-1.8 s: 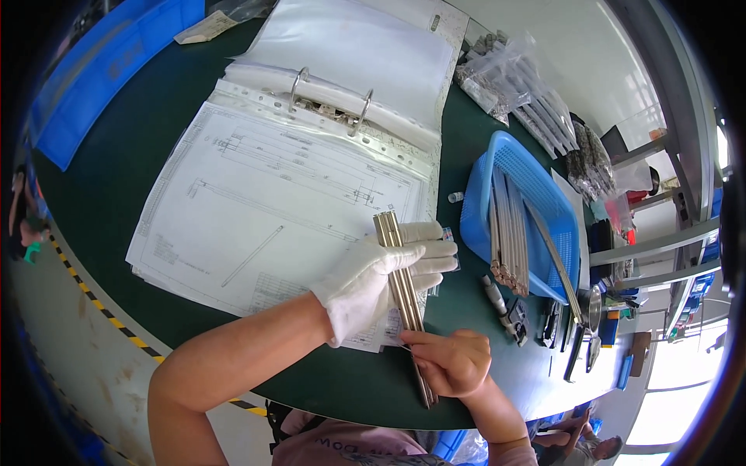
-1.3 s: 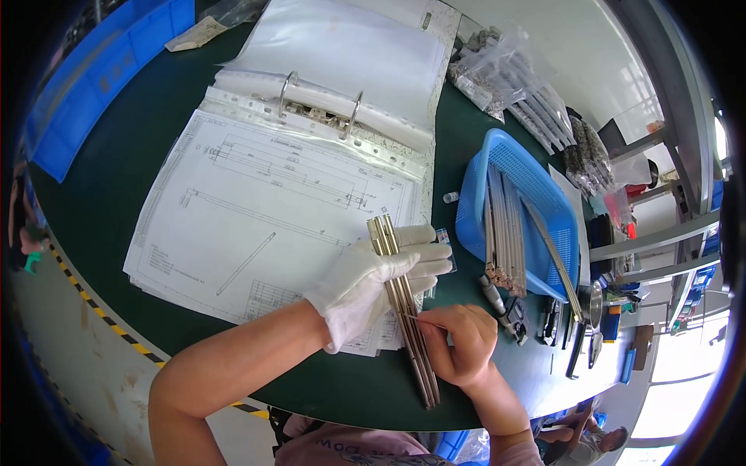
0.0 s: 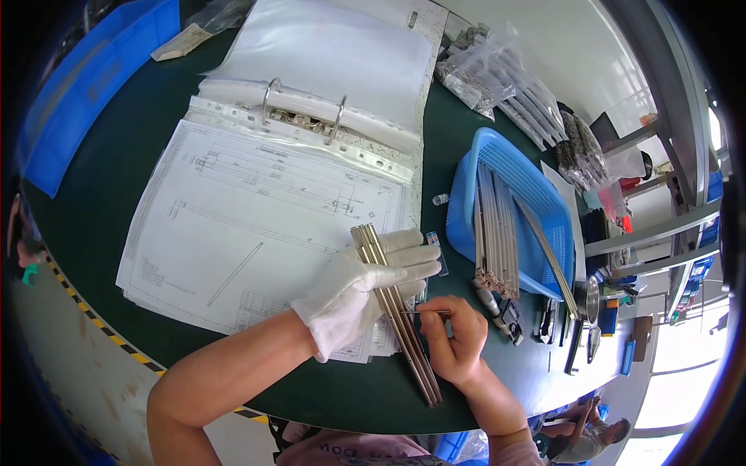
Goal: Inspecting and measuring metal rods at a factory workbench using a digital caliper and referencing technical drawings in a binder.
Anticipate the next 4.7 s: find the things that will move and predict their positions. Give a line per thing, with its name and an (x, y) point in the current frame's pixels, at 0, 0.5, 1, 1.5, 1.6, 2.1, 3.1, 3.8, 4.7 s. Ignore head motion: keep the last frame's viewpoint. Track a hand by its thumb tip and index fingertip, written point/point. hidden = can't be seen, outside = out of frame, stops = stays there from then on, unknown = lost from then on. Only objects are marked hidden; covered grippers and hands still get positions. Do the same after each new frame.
thin metal pin gauge: (411, 312) (398, 317) (406, 320) (407, 318) hidden hidden (432, 324) (413, 319) (429, 357)
left hand: (407, 264)/(417, 239) (410, 274)/(417, 241) (408, 279)/(417, 243) (406, 276)/(415, 241) (404, 281)/(417, 242) (393, 276)/(420, 241) (400, 266)/(414, 243) stops
right hand: (424, 314)/(423, 309) (411, 322)/(412, 319) (419, 322)/(423, 318) (420, 326)/(425, 321) (442, 329)/(442, 327) (395, 387)/(404, 384) (437, 326)/(438, 322) (426, 326)/(427, 321) (443, 359)/(444, 358)

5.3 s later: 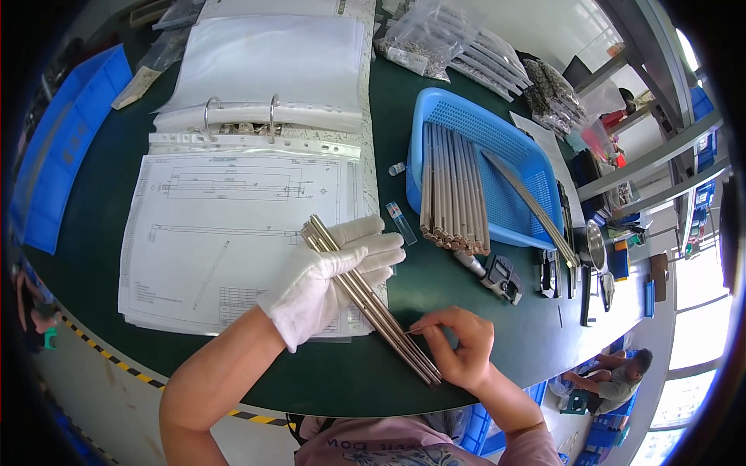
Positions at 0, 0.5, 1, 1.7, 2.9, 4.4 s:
thin metal pin gauge: (409, 333) (409, 339) (408, 341) (410, 348) (380, 297) hidden
left hand: (363, 246)/(380, 225) (363, 238)/(379, 224) (361, 238)/(379, 223) (356, 269)/(373, 216) (368, 249)/(384, 221) (361, 264)/(377, 225)
right hand: (429, 335)/(425, 328) (431, 346)/(427, 345) (430, 348)/(425, 345) (425, 348)/(424, 344) (397, 303)/(394, 297) (396, 309)/(392, 305)

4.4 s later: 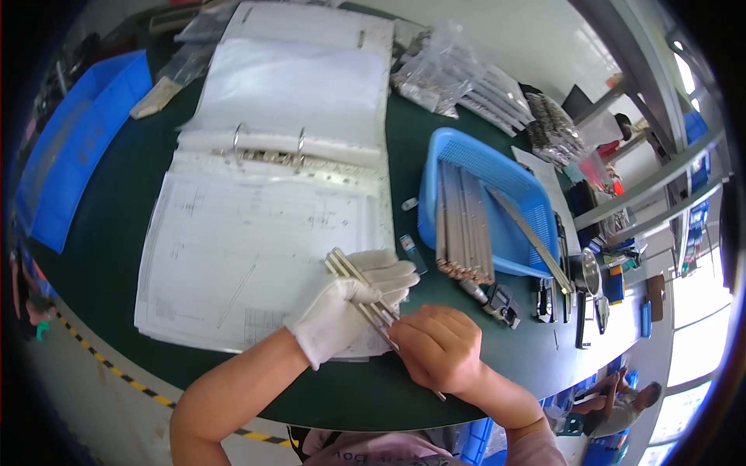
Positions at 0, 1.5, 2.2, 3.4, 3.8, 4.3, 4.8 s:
bunch of metal rods: (382, 318) (534, 259) (527, 241) stops
bunch of metal rods: hidden hidden (468, 204) (481, 205) (463, 123) (518, 222) (494, 326)
left hand: (375, 291)/(389, 255) (564, 263)/(557, 260) (436, 255)/(452, 243) (474, 261)/(486, 248) (498, 73)/(493, 88) (593, 103)/(585, 144) (532, 250)/(527, 274)
right hand: (406, 332)/(403, 329) (441, 346)/(446, 338) (444, 349)/(446, 342) (446, 351)/(448, 344) (451, 332)/(451, 324) (459, 329)/(459, 323) (464, 336)/(468, 334)

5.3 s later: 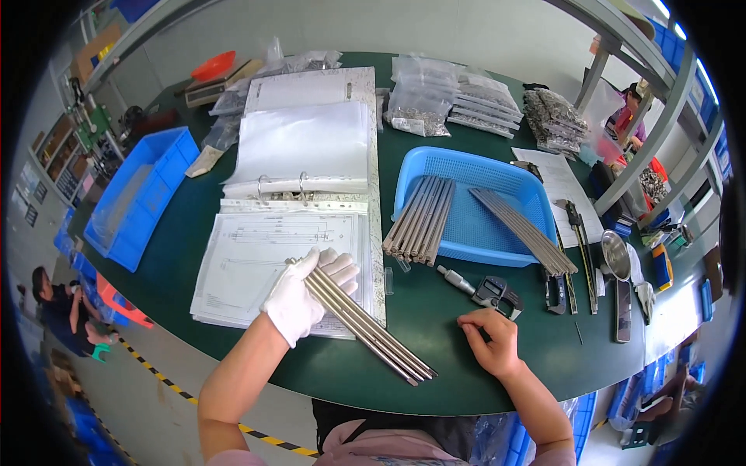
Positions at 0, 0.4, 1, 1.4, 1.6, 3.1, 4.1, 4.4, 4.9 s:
bunch of metal rods: (357, 322) (375, 314) (371, 311) stops
left hand: (309, 247)/(330, 255) (346, 249)/(367, 249) (350, 250)/(371, 249) stops
right hand: (466, 324)/(464, 320) (473, 332)/(474, 328) (427, 343)/(420, 338) (422, 343)/(416, 337) (416, 345)/(412, 338) (416, 350)/(419, 348) (409, 348)/(413, 347) (405, 349)/(407, 347) (414, 350)/(416, 348)

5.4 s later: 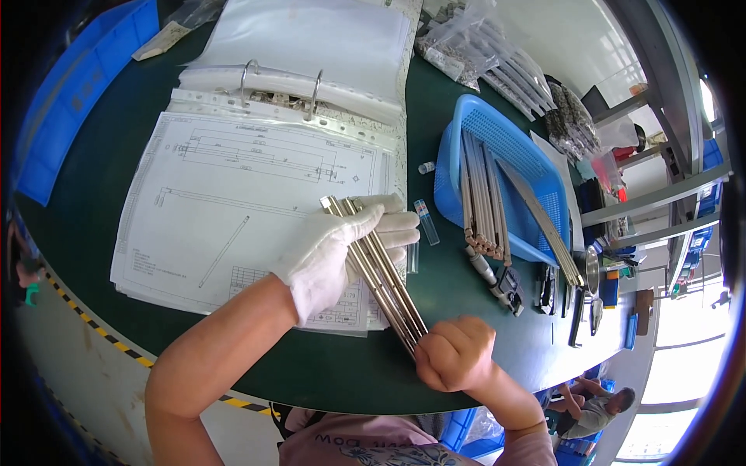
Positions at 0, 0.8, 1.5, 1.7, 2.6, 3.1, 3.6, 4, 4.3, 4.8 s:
thin metal pin gauge: (414, 348) (390, 294) (390, 296) (392, 301) (400, 289) (392, 292) (414, 293) (403, 296) (409, 301) (413, 294)
right hand: (418, 347)/(430, 349) (396, 301)/(413, 308) (392, 303)/(417, 310) (391, 298)/(414, 310) (405, 293)/(418, 299) (401, 293)/(417, 304) (415, 298)/(428, 306) (410, 299)/(426, 307) (408, 301)/(428, 309) (419, 299)/(435, 307)

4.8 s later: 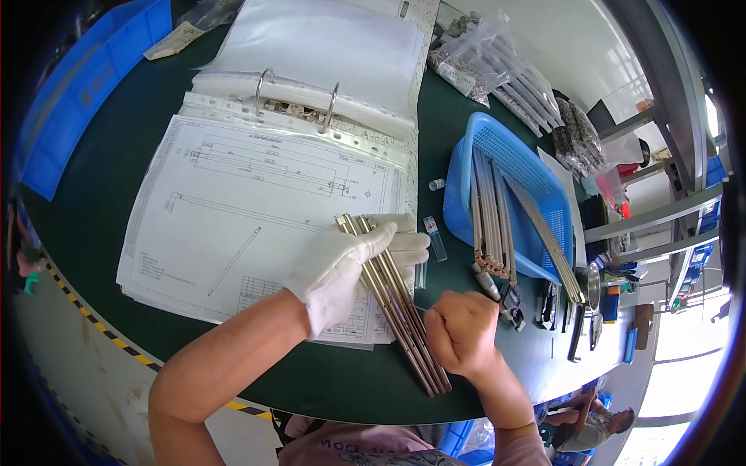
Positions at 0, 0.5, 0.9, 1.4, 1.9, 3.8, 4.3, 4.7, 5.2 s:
bunch of metal rods: (394, 303) (391, 307) (363, 312) (386, 324) (384, 319) (391, 314) stops
thin metal pin gauge: (420, 309) (407, 315) hidden hidden hidden hidden (418, 318) (407, 311) (402, 311)
left hand: (389, 219)/(408, 226) (388, 225)/(407, 228) (348, 210)/(365, 211) (364, 231)/(385, 224) (369, 237)/(396, 229) (379, 246)/(390, 242) (383, 247)/(398, 238) (390, 249)/(407, 240) (394, 250)/(408, 243)
right hand: (426, 314)/(441, 322) (411, 316)/(426, 324) (431, 314)/(431, 286) (378, 370)/(390, 343) (381, 360)/(392, 354) (442, 329)/(445, 318) (434, 324)/(436, 315) (420, 315)/(420, 309) (415, 317)/(415, 313)

